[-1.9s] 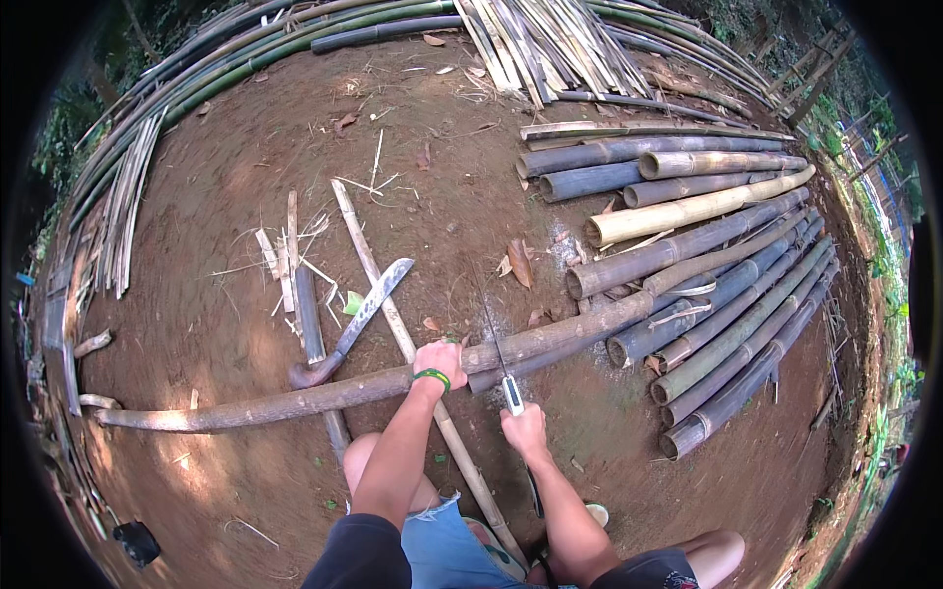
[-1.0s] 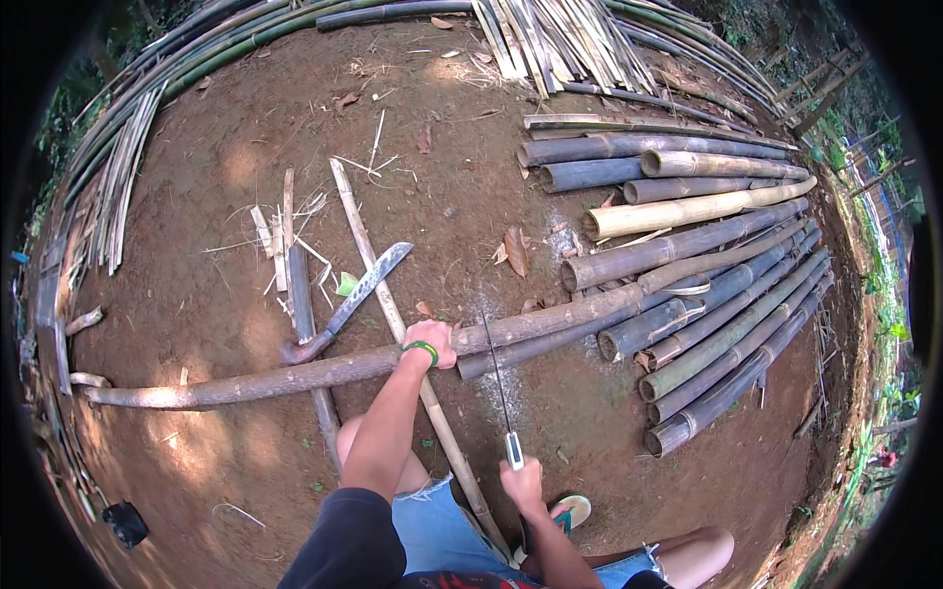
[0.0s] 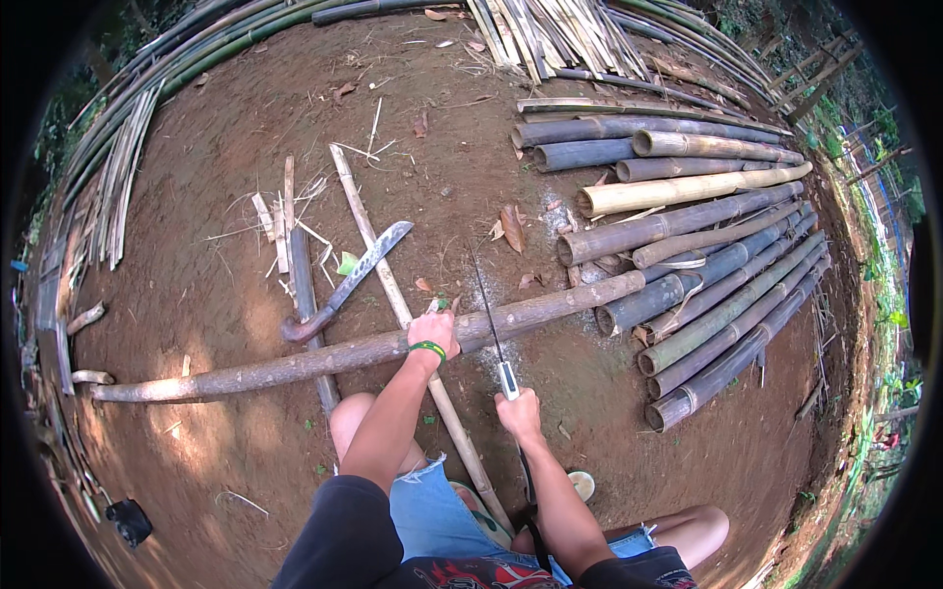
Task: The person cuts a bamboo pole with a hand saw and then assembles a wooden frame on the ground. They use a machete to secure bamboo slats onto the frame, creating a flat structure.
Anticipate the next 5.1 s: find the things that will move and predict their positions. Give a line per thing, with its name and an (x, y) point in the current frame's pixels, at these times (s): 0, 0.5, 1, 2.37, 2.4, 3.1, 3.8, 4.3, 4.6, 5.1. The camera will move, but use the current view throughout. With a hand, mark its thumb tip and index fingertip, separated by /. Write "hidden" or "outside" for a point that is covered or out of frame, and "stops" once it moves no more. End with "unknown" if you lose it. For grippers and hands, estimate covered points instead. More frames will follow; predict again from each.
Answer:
hand saw with white and black handle: (505, 370) (498, 371) (522, 428) (505, 362) (503, 354) (511, 396) (520, 428) (517, 412) (501, 368) (510, 384)
right hand: (501, 396)/(506, 401) (497, 400)/(503, 408) (519, 452)/(523, 459) (504, 394)/(507, 403) (499, 379)/(502, 388) (510, 423)/(514, 429) (515, 453)/(518, 457) (516, 435)/(520, 444) (498, 394)/(501, 400) (508, 410)/(516, 403)

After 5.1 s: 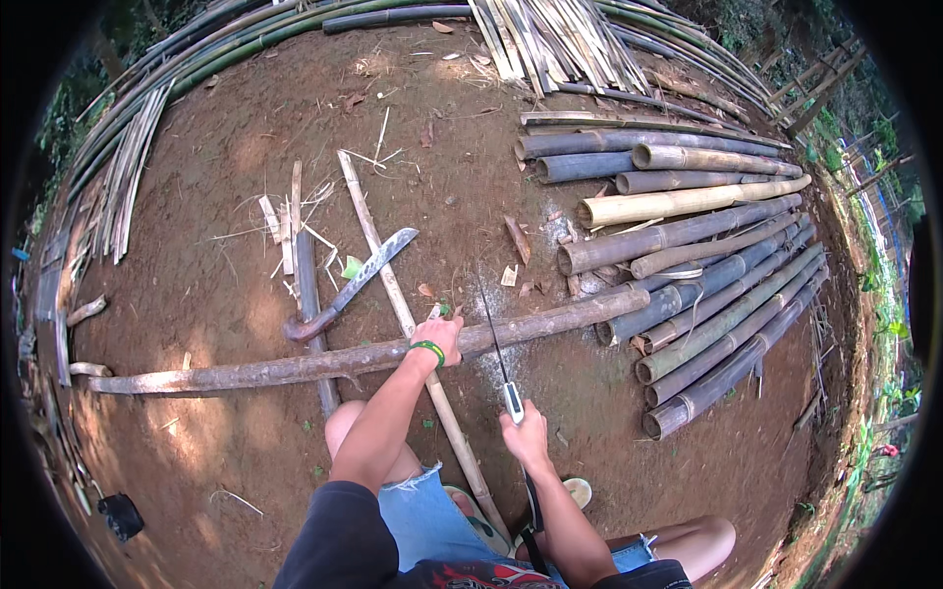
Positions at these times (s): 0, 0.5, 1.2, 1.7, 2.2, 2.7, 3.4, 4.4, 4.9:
hand saw with white and black handle: (510, 389) (500, 382) (501, 380) (509, 382) (505, 375) (500, 360) (507, 380) (506, 373) (523, 403)
right hand: (507, 414)/(515, 408) (493, 390)/(502, 392) (495, 381)/(499, 392) (503, 388)/(505, 399) (501, 384)/(507, 396) (497, 366)/(504, 384) (502, 384)/(508, 405) (497, 378)/(505, 392) (515, 410)/(519, 428)

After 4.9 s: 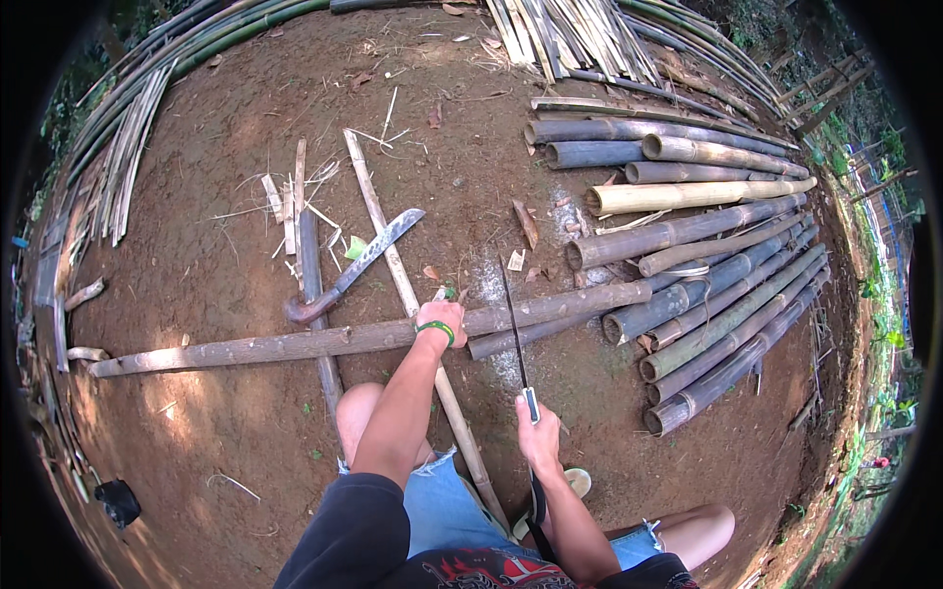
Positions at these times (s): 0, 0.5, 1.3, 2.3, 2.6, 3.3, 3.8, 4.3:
hand saw with white and black handle: (528, 392) (521, 403) (520, 395) (518, 409) (508, 355) (519, 404) (548, 411) (577, 377)
long brown wooden pole: (373, 337) (375, 337) (379, 343) (377, 344) (379, 344) (381, 350) (379, 342) (377, 357)
right hand: (520, 399)/(523, 416) (512, 411)/(517, 429) (511, 400)/(516, 420) (511, 418)/(514, 433) (498, 368)/(504, 390) (511, 413)/(518, 432) (533, 417)/(533, 429) (565, 384)/(585, 384)

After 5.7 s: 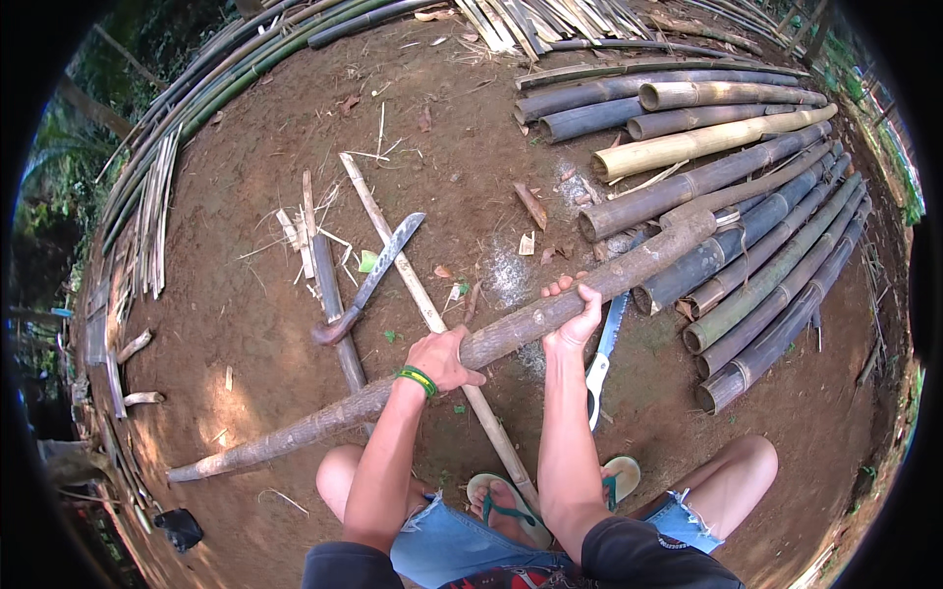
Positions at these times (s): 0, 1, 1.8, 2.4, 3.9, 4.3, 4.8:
hand saw with white and black handle: (601, 356) (620, 391) (578, 346) (603, 345) (567, 312) (565, 323) (514, 333)
long brown wooden pole: (449, 359) (432, 353) (441, 372) (431, 356) (347, 406) stops
short brown wooden log: hidden hidden hidden hidden (396, 254) (303, 492) outside
left hand: (471, 376)/(463, 350) (474, 335)/(464, 311) (480, 356)/(475, 335) (471, 338)/(465, 317) (375, 333)/(350, 317) (330, 517)/(329, 529) outside
right hand: (587, 284)/(578, 276) (595, 407)/(596, 411) (566, 379)/(575, 388) (586, 364)/(595, 379) (556, 352)/(571, 338) (563, 372)/(572, 355) (561, 386)/(551, 351)

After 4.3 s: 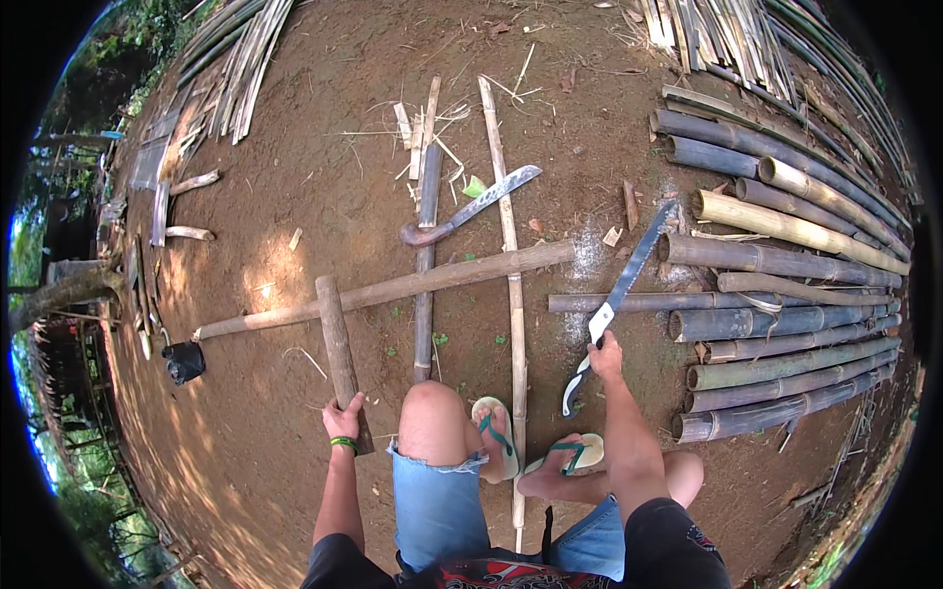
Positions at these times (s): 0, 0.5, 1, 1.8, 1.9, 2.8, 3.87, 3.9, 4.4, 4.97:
hand saw with white and black handle: (607, 309) (574, 309) (523, 323) (175, 351) (146, 350) (142, 373) (124, 334) (126, 333) (163, 283) (175, 267)
short brown wooden log: (342, 365) (382, 541) (405, 584) (284, 564) (281, 565) (176, 497) (113, 396) (110, 391) (111, 314) (139, 279)
left hand: (359, 393)/(351, 402) (392, 563)/(384, 574) outside (263, 575)/outside (259, 570)/outside (163, 495)/(173, 509) (107, 398)/(109, 406) (105, 393)/(107, 400) (105, 318)/(106, 320) (130, 283)/(134, 286)
right hand: (587, 346)/(600, 336) (587, 364)/(593, 335) (579, 375)/(599, 343) (191, 373)/(204, 352) (161, 370)/(172, 351) (149, 385)/(155, 372) (125, 357)/(128, 348) (126, 354)/(129, 345) (160, 300)/(164, 292) (176, 276)/(180, 271)

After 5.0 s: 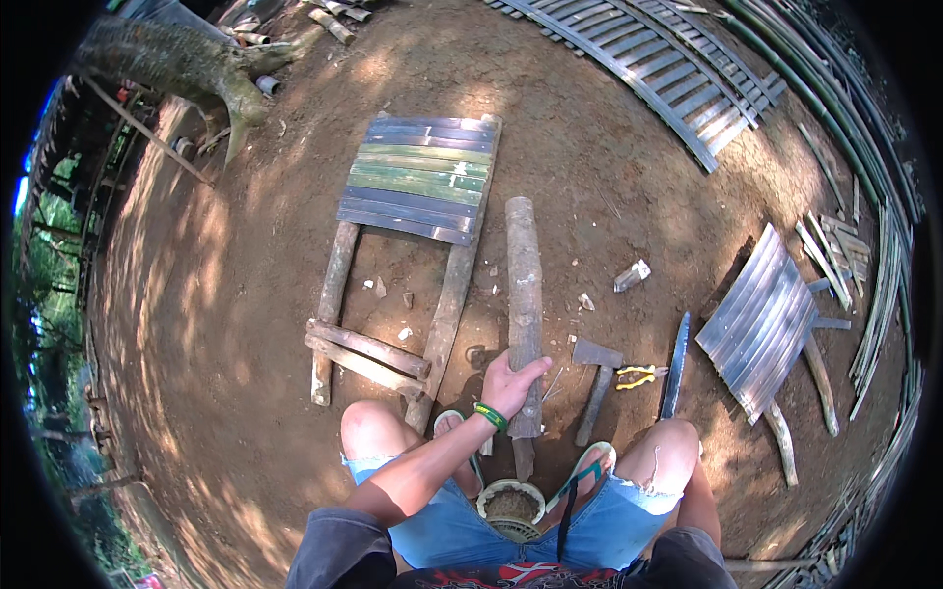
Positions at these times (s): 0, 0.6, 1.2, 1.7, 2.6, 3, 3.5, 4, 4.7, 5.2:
short brown wooden log: (525, 317) (559, 317) (576, 313) (539, 318) (539, 318) (539, 318) (539, 318) (539, 318) (551, 336) (579, 338)
wooden frame with bamboo slats: (407, 250) (407, 250) (407, 250) (402, 276) (396, 305) (398, 273) (401, 261) (418, 276) (423, 286) (423, 302)
left hand: (546, 360)/(533, 362) (570, 387)/(537, 368) (357, 415)/(345, 408) (438, 415)/(416, 412) (294, 427)/(268, 402) (288, 361)/(254, 342) (270, 326)/(247, 305) (297, 335)/(276, 313) (464, 345)/(427, 312) (465, 379)/(448, 354)
right hand: (668, 431)/(679, 427) (539, 328)/(545, 321) (562, 317)/(588, 307) (443, 275)/(484, 271) (369, 265)/(408, 250) (362, 235)/(392, 227) (443, 275)/(469, 287) (458, 299)/(498, 307) (524, 361)/(555, 337) (568, 360)/(582, 341)

